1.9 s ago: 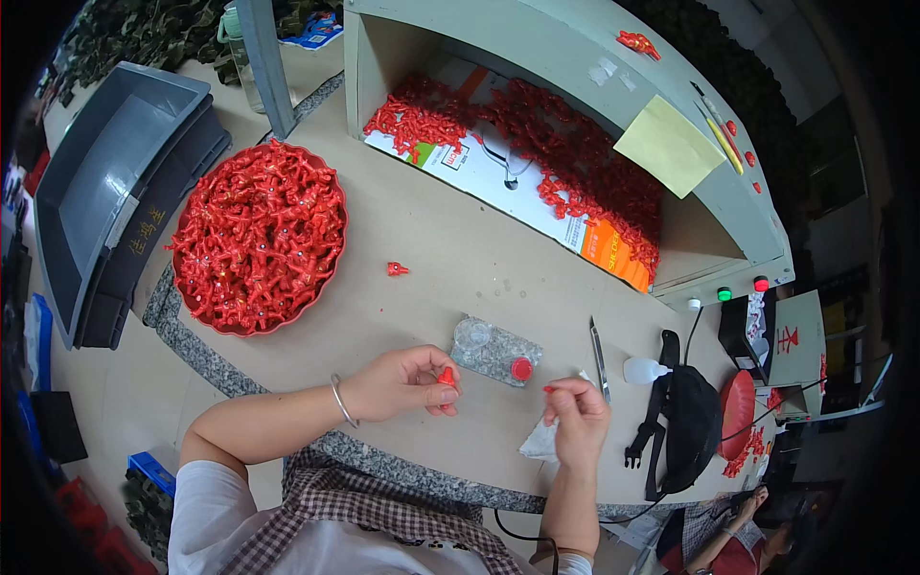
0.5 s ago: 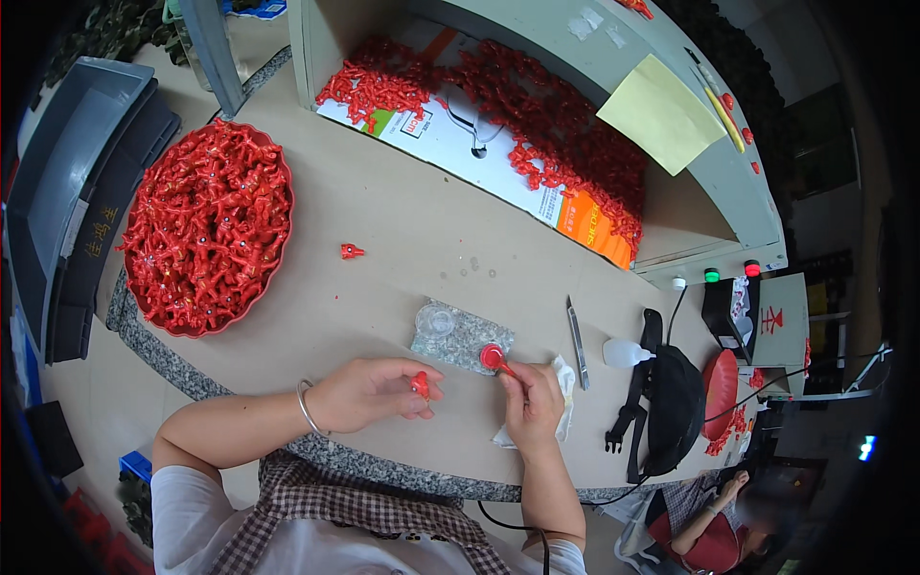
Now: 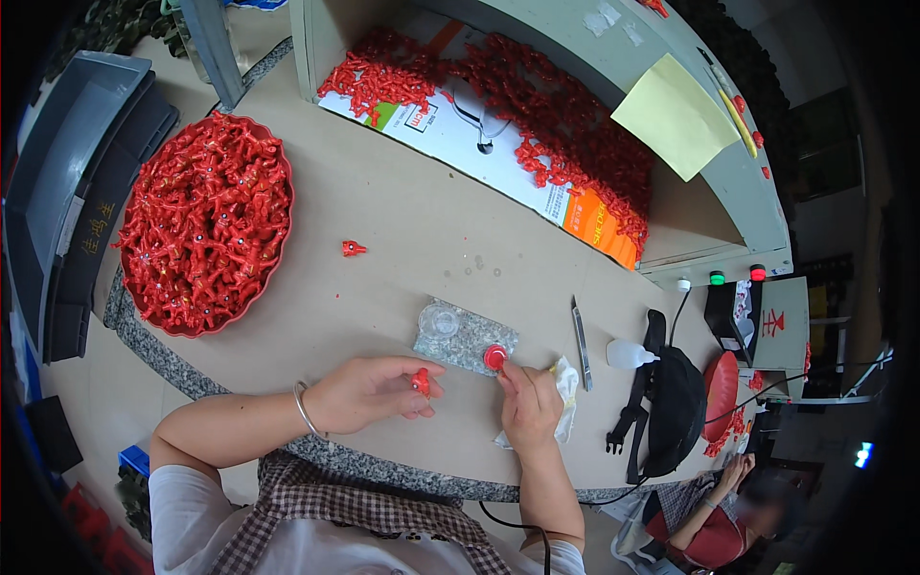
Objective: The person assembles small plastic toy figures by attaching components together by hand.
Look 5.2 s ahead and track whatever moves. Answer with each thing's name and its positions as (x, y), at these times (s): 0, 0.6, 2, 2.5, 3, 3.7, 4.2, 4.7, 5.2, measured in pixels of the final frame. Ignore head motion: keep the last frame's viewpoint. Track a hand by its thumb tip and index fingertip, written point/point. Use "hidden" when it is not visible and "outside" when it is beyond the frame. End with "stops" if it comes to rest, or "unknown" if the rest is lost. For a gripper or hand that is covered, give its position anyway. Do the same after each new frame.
red toy figure body: (421, 381) (426, 379) (430, 390) (430, 383) (430, 382) (437, 379) (448, 395) (452, 409) (450, 395)
small red toy limb: (500, 368) (504, 366) (446, 396) (446, 389) (447, 387) (449, 384) (467, 391) hidden hidden
left hand: (420, 401)/(441, 372) (419, 382)/(442, 363) (424, 396)/(431, 382) (422, 391)/(430, 376) (422, 391)/(430, 374) (428, 389)/(436, 372) (434, 398)/(458, 374) (436, 403)/(470, 382) (432, 400)/(460, 376)
right hand: (505, 374)/(509, 365) (511, 371)/(513, 363) (438, 398)/(447, 390) (438, 393)/(444, 386) unknown

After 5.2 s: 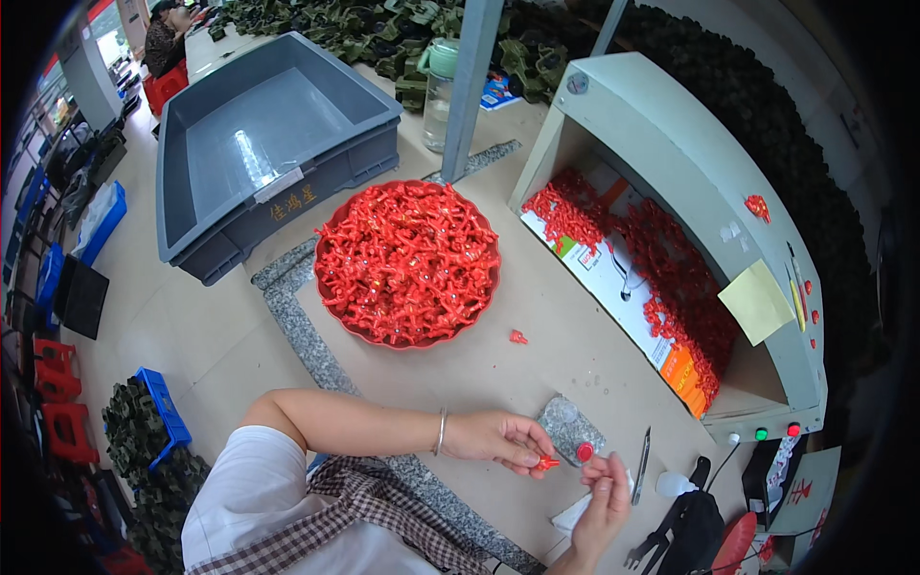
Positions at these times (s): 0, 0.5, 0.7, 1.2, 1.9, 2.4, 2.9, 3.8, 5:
red toy figure body: (545, 463) (531, 472) (530, 457) (524, 435) (520, 440) (514, 449) (511, 469) (533, 446) (534, 456)
small red toy limb: hidden (561, 463) (568, 464) (548, 460) (537, 462) (586, 461) (583, 458) (584, 457) (536, 466)
left hand: (532, 462)/(556, 452) (524, 472)/(549, 459) (526, 461)/(542, 450) (526, 446)/(535, 439) (527, 456)/(538, 443) (524, 441)/(536, 438) (505, 462)/(523, 460) (527, 444)/(542, 437) (523, 457)/(540, 451)
right hand: (597, 475)/(606, 455) (546, 465)/(556, 449) (568, 467)/(576, 456) (537, 467)/(553, 457) (547, 460)/(539, 468) (602, 456)/(590, 471) (595, 453)/(586, 468) (597, 452)/(587, 468) (535, 467)/(546, 471)

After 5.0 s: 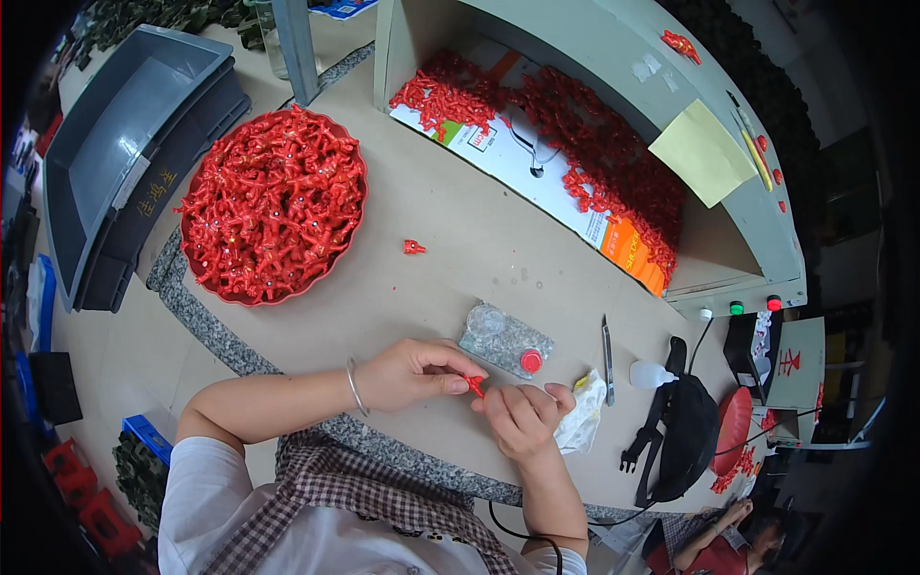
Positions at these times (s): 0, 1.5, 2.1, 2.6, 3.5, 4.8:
red toy figure body: (474, 384) (476, 372) (473, 377) (472, 378) (469, 346) hidden
small red toy limb: (480, 394) (480, 382) (480, 388) (479, 386) (484, 349) hidden
left hand: (462, 387)/(480, 375) (465, 374)/(482, 365) (462, 382)/(482, 370) (461, 380)/(480, 369) (458, 355)/(482, 328) (349, 258)/(372, 227)
right hand: (480, 396)/(492, 398) (475, 385)/(491, 384) (473, 391)/(490, 387) (476, 388)/(490, 387) (534, 378)/(538, 373) (583, 375)/(583, 365)

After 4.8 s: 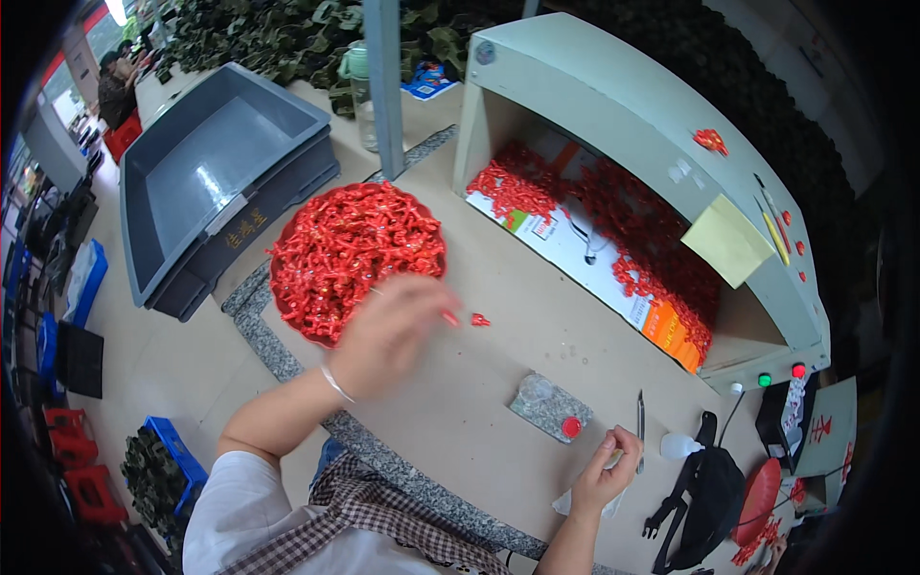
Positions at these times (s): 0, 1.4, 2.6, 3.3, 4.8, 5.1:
red toy figure body: (450, 318) (595, 279) (508, 424) (510, 410) (508, 389) (510, 408)
small red toy limb: hidden hidden hidden hidden (601, 262) (560, 412)
left hand: (428, 321)/(452, 298) (583, 277)/(590, 267) (504, 431)/(520, 423) (510, 414)/(527, 410) (508, 394)/(525, 381) (511, 419)/(522, 417)
right hand: (615, 440)/(615, 431) (611, 437)/(616, 429) (652, 305)/(655, 300) (627, 240)/(621, 242) (606, 255)/(602, 259) (564, 404)/(568, 398)

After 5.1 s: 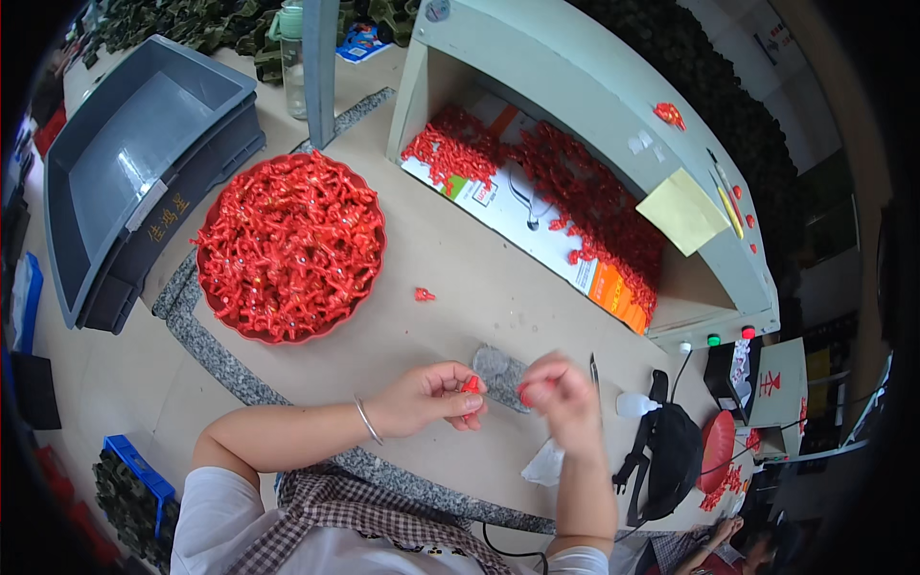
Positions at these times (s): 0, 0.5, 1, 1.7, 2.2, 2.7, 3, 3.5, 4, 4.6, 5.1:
red toy figure body: (470, 388) (474, 421) (474, 415) (473, 408) (481, 408) stops
small red toy limb: (523, 388) (491, 432) (538, 411) (531, 405) (508, 418) (493, 422) stops
left hand: (473, 400)/(483, 395) (480, 433)/(486, 431) (476, 426)/(485, 422) (472, 417)/(487, 408) (474, 412)/(487, 398) (473, 417)/(486, 404) stops
right hand: (527, 379)/(530, 373) (487, 436)/(496, 424) (538, 417)/(548, 408) (534, 418)/(538, 405) (504, 425)/(518, 413) (483, 423)/(495, 414) stops

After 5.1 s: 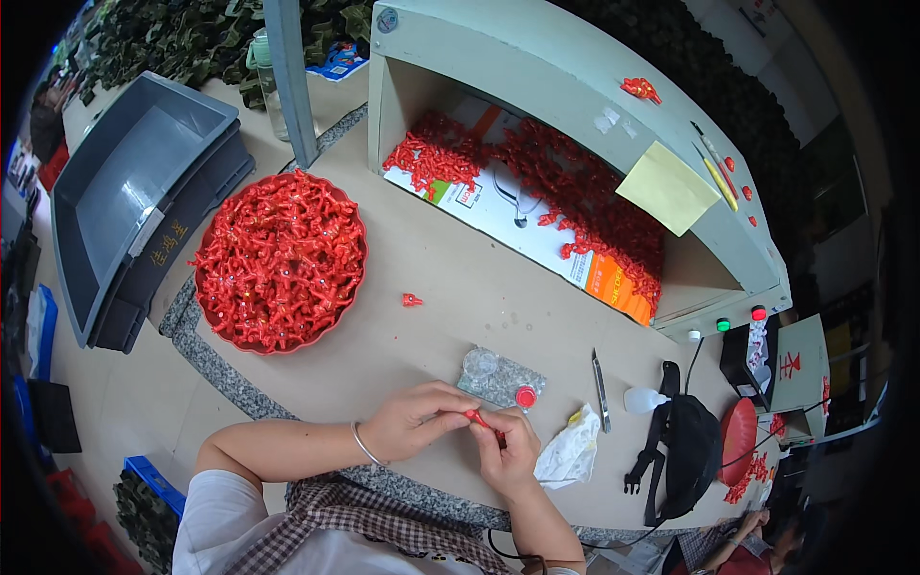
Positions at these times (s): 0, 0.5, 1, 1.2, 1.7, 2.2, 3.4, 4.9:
red toy figure body: (471, 414) (469, 443) (466, 433) (469, 412) stops
small red toy limb: hidden hidden hidden (559, 430) (516, 408) (484, 414) (525, 406) (542, 405)
right hand: (472, 423)/(483, 415) (484, 438)/(483, 425) (513, 436)/(515, 407) (543, 434)/(550, 406) (512, 416)/(518, 401) (487, 416)/(493, 412) (531, 410)/(525, 405) (543, 412)/(549, 403)

